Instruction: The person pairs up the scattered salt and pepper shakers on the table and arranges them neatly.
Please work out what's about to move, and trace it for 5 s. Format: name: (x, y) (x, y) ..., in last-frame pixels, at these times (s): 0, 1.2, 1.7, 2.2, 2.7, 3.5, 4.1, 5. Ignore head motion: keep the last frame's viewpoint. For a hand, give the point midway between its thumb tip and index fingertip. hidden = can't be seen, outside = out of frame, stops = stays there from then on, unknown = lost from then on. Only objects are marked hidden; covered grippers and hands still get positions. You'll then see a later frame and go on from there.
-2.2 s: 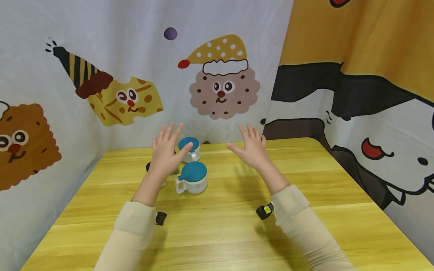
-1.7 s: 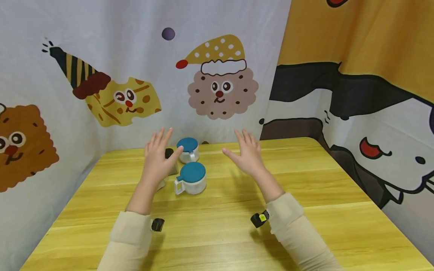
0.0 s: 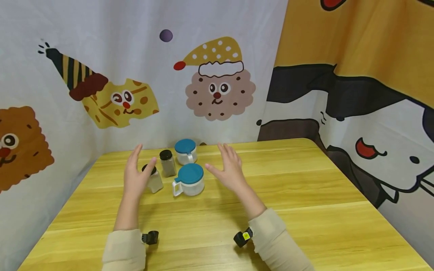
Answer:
right hand: (213, 153) (201, 164) (198, 168) (196, 170) (195, 171) stops

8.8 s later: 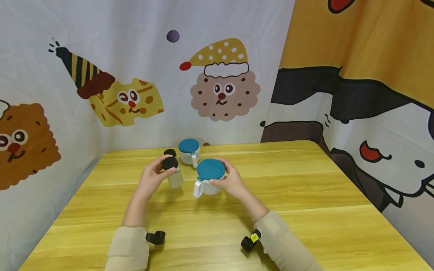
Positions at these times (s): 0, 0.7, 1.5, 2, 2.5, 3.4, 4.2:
glass shaker with black cap: (173, 173) (181, 174) (192, 178) (199, 181) (205, 183) (215, 186) (227, 188)
white seasoning pot with blue lid: (211, 176) (219, 178) (229, 181) (238, 180) (244, 181) (255, 185) (267, 186)
left hand: (174, 162) (182, 165) (195, 169) (202, 172) (208, 175) (218, 177) (232, 180)
right hand: (213, 170) (221, 172) (230, 174) (239, 174) (245, 175) (257, 177) (269, 179)

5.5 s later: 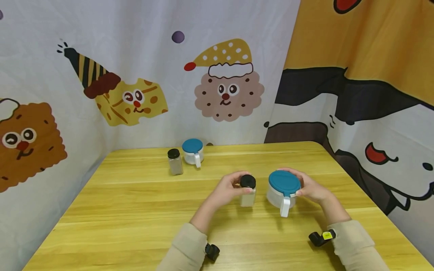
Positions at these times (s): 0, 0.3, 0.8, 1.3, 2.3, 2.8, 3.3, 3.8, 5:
glass shaker with black cap: (248, 191) (250, 192) (255, 194) (258, 196) stops
white seasoning pot with blue lid: (283, 189) (286, 190) (287, 193) (288, 195) (288, 197) stops
left hand: (254, 183) (257, 185) (261, 186) (265, 189) (265, 191) (266, 191) (268, 191) (268, 191) (263, 182)

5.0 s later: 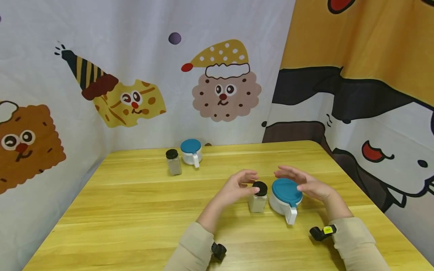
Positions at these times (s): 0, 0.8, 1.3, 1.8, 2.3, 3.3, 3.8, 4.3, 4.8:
left hand: (260, 181) (247, 170) (237, 162) (232, 159) (224, 156) (210, 151) (202, 150) (198, 150) (188, 150)
right hand: (288, 177) (287, 167) (286, 163) (285, 161) (281, 162) (270, 160) (258, 162) (250, 159) (239, 158)

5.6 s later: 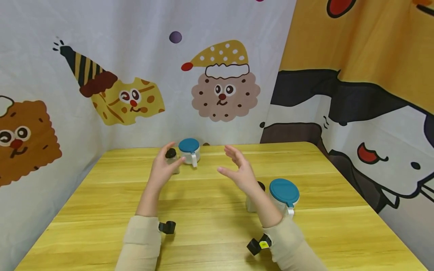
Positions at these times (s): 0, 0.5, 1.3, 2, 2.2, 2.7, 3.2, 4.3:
left hand: (180, 150) (175, 150) (172, 151) (171, 150) (169, 150) (169, 150) (169, 149) (172, 149)
right hand: (223, 156) (218, 155) (212, 153) (208, 152) (206, 150) (204, 148) (202, 146) (194, 147)

